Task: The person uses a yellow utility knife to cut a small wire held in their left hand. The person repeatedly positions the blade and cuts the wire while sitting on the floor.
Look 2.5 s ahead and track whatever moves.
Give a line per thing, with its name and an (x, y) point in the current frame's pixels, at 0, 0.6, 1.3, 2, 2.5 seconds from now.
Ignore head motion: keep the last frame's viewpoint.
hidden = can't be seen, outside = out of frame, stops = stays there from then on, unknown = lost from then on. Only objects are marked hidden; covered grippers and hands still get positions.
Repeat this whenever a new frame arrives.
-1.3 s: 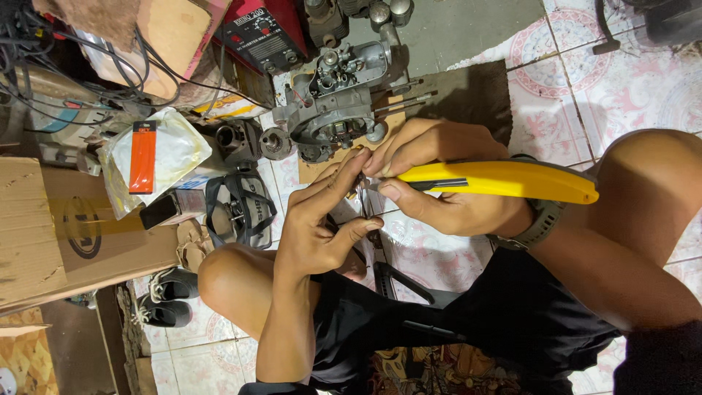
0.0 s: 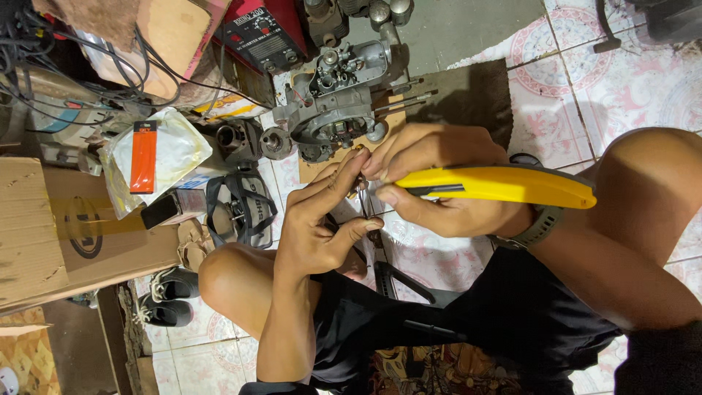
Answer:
yellow utility knife: (487, 183) (484, 184) (488, 176) (494, 169) (490, 174)

